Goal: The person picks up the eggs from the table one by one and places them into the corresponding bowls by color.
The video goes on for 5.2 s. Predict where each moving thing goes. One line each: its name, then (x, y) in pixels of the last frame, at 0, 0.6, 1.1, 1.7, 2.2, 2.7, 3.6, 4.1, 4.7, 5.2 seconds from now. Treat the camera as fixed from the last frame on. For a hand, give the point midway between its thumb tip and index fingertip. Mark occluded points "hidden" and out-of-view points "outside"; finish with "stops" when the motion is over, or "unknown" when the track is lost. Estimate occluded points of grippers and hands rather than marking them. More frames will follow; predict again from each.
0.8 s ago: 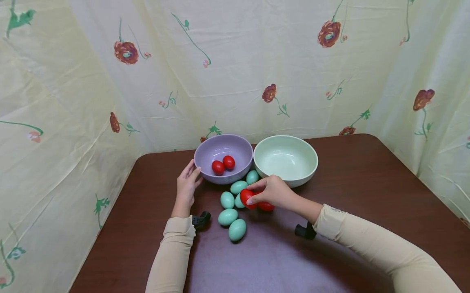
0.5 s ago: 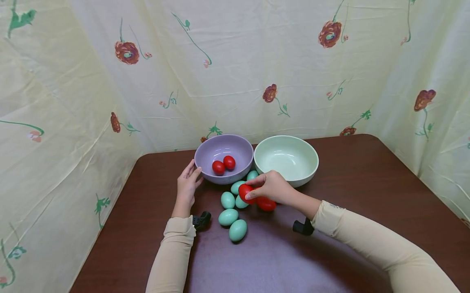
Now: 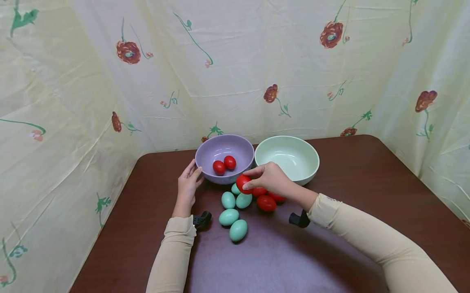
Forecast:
red egg: (244, 184) (240, 177) (237, 168) (234, 160) (232, 158) (231, 160) (230, 167) (230, 169) (225, 170) (225, 170)
right hand: (241, 181) (236, 173) (233, 163) (231, 156) (228, 155) (227, 156) (226, 164) (226, 166) (224, 161) (229, 168)

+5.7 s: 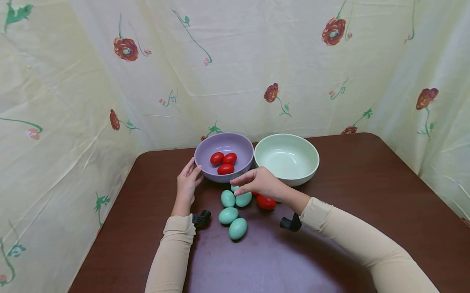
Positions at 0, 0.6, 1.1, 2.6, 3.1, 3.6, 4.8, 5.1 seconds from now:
mint green egg: (238, 229) (238, 229) (238, 229) (235, 233) (238, 220) (248, 186) (271, 159) (270, 160)
right hand: (231, 188) (232, 209) (231, 220) (231, 234) (235, 218) (247, 185) (270, 156) (269, 158)

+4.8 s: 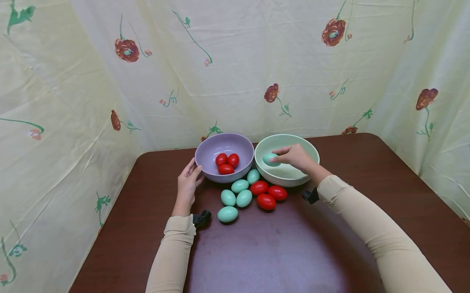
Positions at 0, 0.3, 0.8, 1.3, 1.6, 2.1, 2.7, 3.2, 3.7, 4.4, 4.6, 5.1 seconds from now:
mint green egg: (271, 159) (270, 160) (271, 163) (272, 165) (272, 165) (290, 169) stops
red egg: (267, 202) (267, 202) (267, 202) (267, 202) (267, 202) (267, 202) (267, 202) (267, 202) (267, 202) (264, 204) (264, 205) (257, 202)
right hand: (270, 156) (269, 159) (269, 161) (270, 162) (270, 162) (273, 157) (267, 175) (266, 190) (265, 196) (261, 204) (260, 204) (254, 200)

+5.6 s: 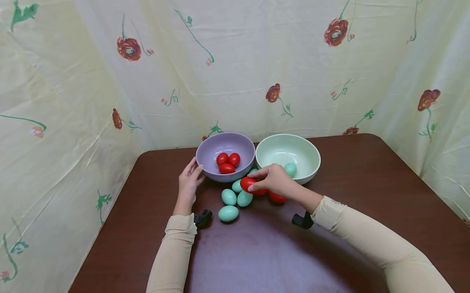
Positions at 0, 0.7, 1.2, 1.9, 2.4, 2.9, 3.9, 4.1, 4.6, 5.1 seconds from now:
red egg: (249, 185) (244, 167) (239, 161) stops
right hand: (247, 183) (239, 163) (234, 157) (233, 157) (232, 159) (231, 163) (244, 156) (254, 159) (273, 173) (287, 181)

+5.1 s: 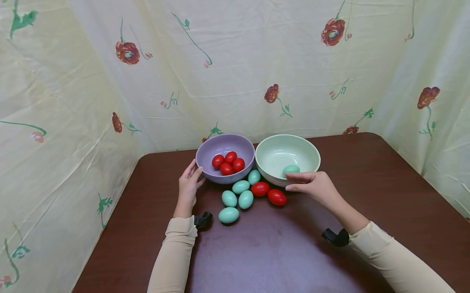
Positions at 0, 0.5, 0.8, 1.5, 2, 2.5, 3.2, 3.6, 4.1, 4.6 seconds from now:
red egg: (277, 197) (277, 197) (277, 197) (276, 198) (275, 198) (273, 198) (254, 185) (244, 170) (229, 161) (216, 165)
right hand: (286, 182) (284, 193) (284, 195) (278, 198) (275, 199) (272, 199) (256, 184) (243, 169) (226, 159) (214, 163)

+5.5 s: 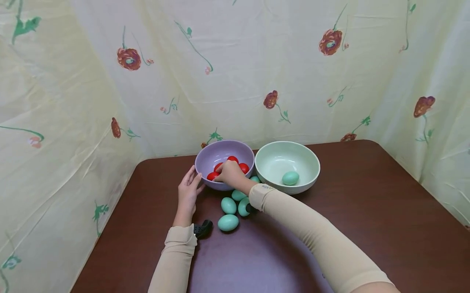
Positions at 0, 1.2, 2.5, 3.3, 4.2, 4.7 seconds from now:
right hand: (212, 178) (240, 181) (267, 200) (263, 196) stops

